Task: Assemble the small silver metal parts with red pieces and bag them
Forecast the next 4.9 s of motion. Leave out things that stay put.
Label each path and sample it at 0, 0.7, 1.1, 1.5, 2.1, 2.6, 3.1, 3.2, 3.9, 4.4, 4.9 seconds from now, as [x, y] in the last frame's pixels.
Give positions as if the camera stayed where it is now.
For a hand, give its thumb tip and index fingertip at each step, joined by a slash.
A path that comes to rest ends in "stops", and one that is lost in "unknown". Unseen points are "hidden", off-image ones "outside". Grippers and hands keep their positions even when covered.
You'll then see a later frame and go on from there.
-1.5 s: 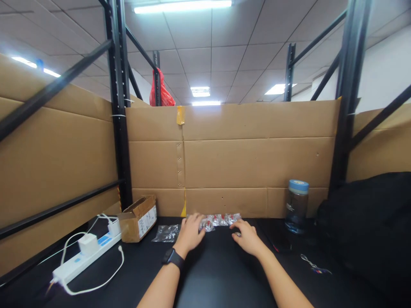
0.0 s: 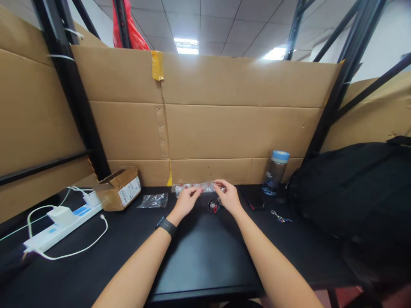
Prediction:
small clear plastic bag: [207, 187] [158, 195] [158, 195] [158, 195] [158, 195] [158, 195] [158, 195] [158, 195] hidden hidden hidden
small clear plastic bag: hidden [186, 190] [187, 191] [205, 200] [210, 204] [209, 194] [208, 193] [208, 192] [157, 185] hidden hidden
silver disc with red piece: hidden hidden hidden hidden [210, 207] [210, 189] [209, 203] stops
left hand: [200, 189]/[203, 190] [181, 194]/[184, 186] [186, 195]/[186, 193] [199, 190]/[201, 191] [202, 190]/[204, 189] [209, 199]/[202, 185] [207, 197]/[205, 191] [207, 196]/[206, 192] [157, 182]/[146, 179] [169, 188]/[166, 178] [178, 194]/[178, 191]
right hand: [215, 187]/[213, 184] [215, 203]/[216, 203] [213, 201]/[212, 202] [208, 198]/[208, 188] [213, 193]/[212, 197] [216, 187]/[215, 191] [215, 189]/[214, 189] [216, 188]/[214, 189] [220, 190]/[217, 187] [220, 191]/[217, 188] [219, 192]/[215, 191]

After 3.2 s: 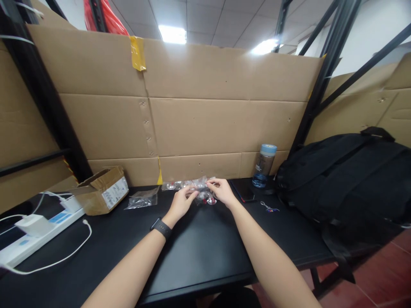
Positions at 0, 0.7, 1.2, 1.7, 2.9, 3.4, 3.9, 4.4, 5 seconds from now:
small clear plastic bag: [199, 188] [146, 185] hidden hidden hidden hidden hidden hidden hidden
small clear plastic bag: [169, 186] [169, 186] [169, 186] [170, 189] [202, 195] [162, 177] hidden hidden hidden
small clear plastic bag: hidden hidden hidden hidden hidden [193, 184] [193, 184] [191, 189] [185, 193]
left hand: [198, 193]/[198, 189] [146, 182]/[133, 178] [159, 186]/[156, 176] [169, 193]/[169, 189] [198, 190]/[201, 188] [152, 180]/[148, 172] [156, 185]/[152, 174] [188, 197]/[190, 185] [181, 187]/[183, 188]

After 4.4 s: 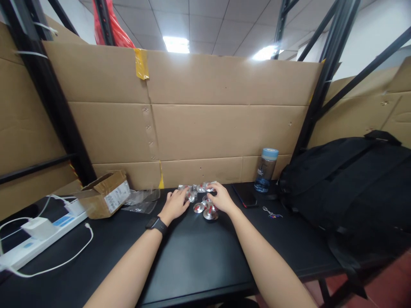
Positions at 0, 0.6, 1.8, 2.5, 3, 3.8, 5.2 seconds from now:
small clear plastic bag: [191, 193] [185, 197] [137, 201] hidden hidden hidden hidden
small clear plastic bag: [182, 188] [182, 188] [182, 188] [183, 190] [180, 193] [195, 191] hidden
left hand: [189, 202]/[191, 190] [182, 191]/[183, 193] [163, 191]/[165, 181] [183, 198]/[181, 192] [181, 197]/[180, 195] [187, 185]/[190, 185] [184, 193]/[186, 194]
right hand: [209, 195]/[205, 190] [209, 196]/[204, 191] [208, 194]/[205, 190] [208, 195]/[205, 192] [208, 196]/[206, 194] [209, 195]/[205, 193] [207, 185]/[204, 186]

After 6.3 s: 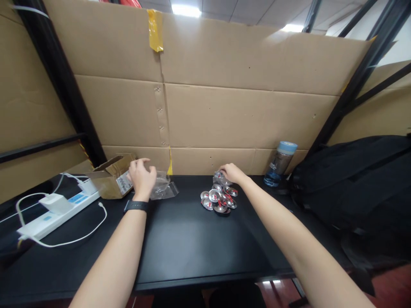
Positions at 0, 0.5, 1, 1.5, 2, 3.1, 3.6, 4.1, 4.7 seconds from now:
small clear plastic bag: [220, 178] [223, 181] [184, 166] [160, 182] hidden hidden hidden hidden hidden
small clear plastic bag: hidden hidden [224, 181] [223, 179] [225, 181] [171, 182] hidden hidden hidden
silver disc with red piece: hidden hidden hidden hidden hidden [218, 198] [214, 197] [218, 189] [210, 184]
left hand: [152, 167]/[150, 162] [205, 184]/[206, 180] [177, 167]/[177, 167] [154, 168]/[149, 162] [194, 178]/[196, 175] [171, 172]/[167, 162] [197, 186]/[199, 185] [212, 194]/[211, 191] [205, 186]/[205, 188]
right hand: [222, 174]/[219, 174] [223, 172]/[219, 172] [228, 181]/[221, 179] [227, 175]/[224, 174] [227, 171]/[222, 169] [216, 209]/[209, 196] [211, 207]/[205, 196] [215, 195]/[213, 182] [220, 186]/[221, 179]

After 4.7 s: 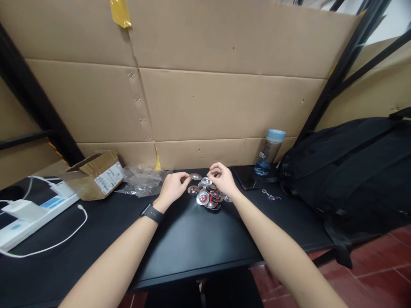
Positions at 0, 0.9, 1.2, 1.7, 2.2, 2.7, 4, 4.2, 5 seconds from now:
silver disc with red piece: [196, 177] [202, 182] [204, 174] [228, 176] [228, 177] [229, 177] hidden hidden hidden
silver disc with red piece: [193, 190] [193, 190] [193, 190] [193, 190] [194, 190] [203, 185] [214, 173] [231, 171] [229, 175]
small red piece: hidden hidden hidden hidden hidden [199, 185] [191, 175] [183, 183] [179, 183]
left hand: [193, 179]/[193, 181] [197, 182]/[198, 184] [190, 180]/[192, 181] [188, 185]/[191, 184] [195, 189]/[196, 189] [198, 183]/[201, 183] [188, 174]/[188, 177] [181, 178]/[179, 182] [204, 197]/[203, 198]
right hand: [209, 178]/[209, 171] [202, 190]/[199, 178] [205, 180]/[202, 170] [226, 178]/[225, 171] [212, 180]/[208, 176] [196, 192]/[194, 183] [212, 180]/[207, 167] [227, 175]/[228, 165] [224, 178]/[218, 172]

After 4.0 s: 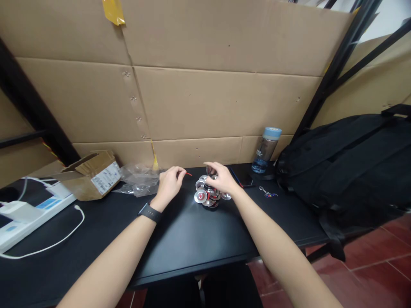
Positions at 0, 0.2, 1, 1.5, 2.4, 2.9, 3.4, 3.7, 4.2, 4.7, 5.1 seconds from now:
silver disc with red piece: [211, 171] [228, 169] [226, 173] [225, 175] hidden hidden hidden hidden hidden hidden hidden
silver disc with red piece: [200, 196] [200, 196] [201, 195] [201, 181] [226, 173] [226, 174] [227, 174] [227, 174] [228, 175] [228, 175] hidden
silver disc with red piece: hidden hidden hidden hidden [219, 181] [219, 181] [217, 179] [203, 179] [202, 181] [204, 179] [224, 169]
small red piece: [188, 174] [181, 182] [177, 182] hidden hidden hidden hidden hidden hidden hidden hidden
small red piece: hidden hidden hidden [197, 180] [180, 180] [182, 181] hidden hidden hidden hidden hidden
small red piece: hidden hidden hidden hidden hidden hidden hidden hidden hidden [197, 177] [187, 174]
left hand: [185, 172]/[185, 176] [178, 177]/[177, 181] [202, 195]/[200, 197] [196, 181]/[194, 182] [178, 182]/[179, 182] [178, 181]/[180, 181] [183, 180]/[186, 179] [199, 179]/[200, 179] [194, 180]/[195, 180] [198, 180]/[200, 181] [185, 177]/[185, 177]
right hand: [209, 179]/[205, 165] [224, 174]/[226, 163] [221, 176]/[215, 171] [197, 191]/[195, 176] [227, 177]/[221, 167] [230, 173]/[223, 169] [223, 175]/[220, 176] [204, 175]/[203, 175] [201, 184]/[198, 175] [198, 187]/[195, 176] [218, 172]/[219, 167]

